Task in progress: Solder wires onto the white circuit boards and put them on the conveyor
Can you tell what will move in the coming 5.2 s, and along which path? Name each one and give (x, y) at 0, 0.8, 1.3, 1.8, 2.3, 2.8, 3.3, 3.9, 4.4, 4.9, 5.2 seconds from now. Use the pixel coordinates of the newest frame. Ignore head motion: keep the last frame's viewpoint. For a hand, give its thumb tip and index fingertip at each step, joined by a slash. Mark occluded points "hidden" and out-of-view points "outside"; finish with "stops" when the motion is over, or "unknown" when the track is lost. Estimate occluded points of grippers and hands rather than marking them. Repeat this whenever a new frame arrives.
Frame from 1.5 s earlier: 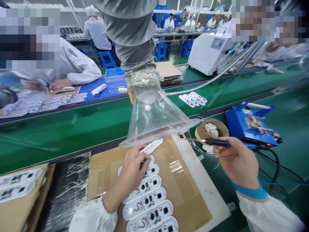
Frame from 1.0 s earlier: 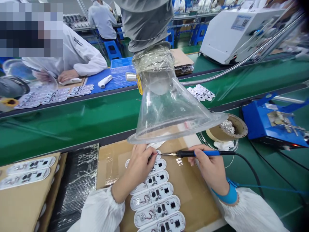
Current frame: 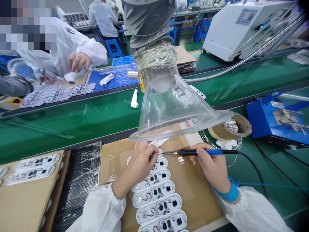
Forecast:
blue-handled soldering iron: (197, 152) (201, 151) (198, 152) (197, 152) (197, 152) (201, 150) (203, 149) (197, 152) (200, 150) (207, 147) (210, 147)
right hand: (196, 147)/(191, 151) (202, 145)/(196, 148) (199, 146)/(193, 150) (198, 146)/(192, 150) (196, 147)/(191, 151) (202, 145)/(196, 147) (203, 143)/(197, 146) (196, 147)/(191, 151) (200, 145)/(195, 148) (208, 142)/(202, 144) (211, 142)/(206, 145)

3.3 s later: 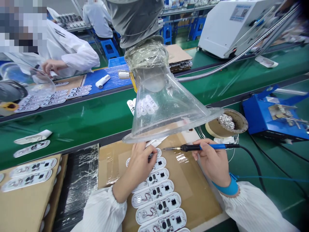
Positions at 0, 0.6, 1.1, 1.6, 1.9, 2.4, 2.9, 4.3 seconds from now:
blue-handled soldering iron: (199, 147) (194, 150) (198, 148) (204, 145) (206, 145) (205, 144) (196, 151) (197, 152)
right hand: (200, 142)/(194, 145) (193, 145)/(188, 150) (197, 144)/(192, 146) (205, 140)/(199, 142) (208, 139)/(203, 143) (206, 138)/(200, 142) (195, 146)/(189, 149) (196, 146)/(191, 150)

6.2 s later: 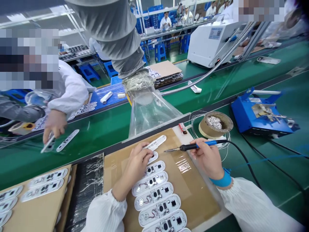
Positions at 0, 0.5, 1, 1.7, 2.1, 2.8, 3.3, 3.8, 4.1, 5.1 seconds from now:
blue-handled soldering iron: (197, 146) (196, 146) (188, 143) (190, 148) (189, 149) (189, 150) (191, 150) (189, 149) (190, 146) (190, 141)
white oval circuit board: (149, 159) (146, 157) (148, 160) (153, 165) (153, 166) (154, 166) (153, 164) (154, 164) (154, 163) (151, 162)
left hand: (149, 153)/(152, 156) (146, 151)/(149, 154) (149, 155)/(152, 158) (152, 159)/(155, 160) (153, 159)/(156, 160) (154, 159)/(156, 160) (155, 155)/(158, 154) (155, 159)/(158, 154) (155, 156)/(158, 145) (153, 157)/(154, 162)
right hand: (195, 140)/(192, 145) (195, 140)/(192, 145) (187, 139)/(184, 141) (183, 146)/(182, 149) (182, 147)/(181, 149) (180, 148)/(184, 150) (186, 151)/(184, 151) (186, 148)/(185, 151) (188, 142)/(189, 146) (188, 137)/(188, 142)

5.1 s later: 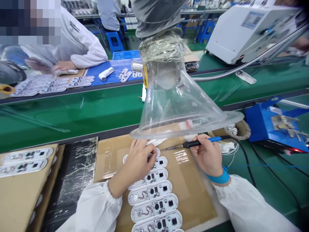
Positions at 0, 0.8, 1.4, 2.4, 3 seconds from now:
white oval circuit board: (150, 156) (143, 150) (130, 145) (124, 106) (114, 109)
white plastic housing with wires: (156, 142) (150, 135) (135, 121) (105, 98) (91, 105)
left hand: (154, 151)/(154, 156) (142, 145)/(146, 148) (130, 133)/(133, 133) (119, 108)/(116, 107) (118, 111)/(116, 111)

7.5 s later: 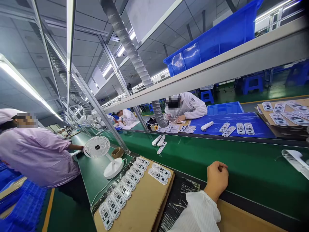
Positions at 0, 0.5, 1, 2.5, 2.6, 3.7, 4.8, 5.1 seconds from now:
white plastic housing with wires: (297, 162) (297, 162) (297, 162) (306, 231) (305, 231) hidden hidden hidden
left hand: (226, 171)/(229, 169) (225, 171)/(230, 169) (229, 161)/(226, 163) (237, 208)/(239, 209) (238, 209)/(241, 207) outside outside outside

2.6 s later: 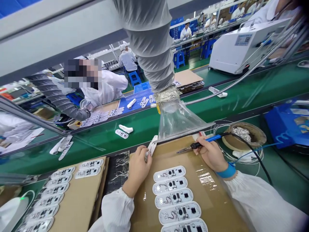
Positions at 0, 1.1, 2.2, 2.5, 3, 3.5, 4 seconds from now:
blue-handled soldering iron: (203, 142) (199, 144) (191, 156) (193, 153) (201, 146) (225, 161) (221, 165)
white plastic housing with wires: (152, 146) (182, 163) (190, 167) (190, 166) (189, 159) (189, 149) (190, 144)
left hand: (147, 154)/(149, 152) (165, 161)/(168, 166) (182, 170)/(181, 177) (181, 169)/(182, 173) (174, 163)/(175, 168) (177, 164)/(181, 170) (176, 164)/(181, 169)
right hand: (198, 138)/(199, 143) (191, 144)/(188, 139) (184, 156)/(179, 149) (185, 153)/(181, 147) (192, 146)/(189, 137) (218, 158)/(212, 154) (213, 162)/(211, 162)

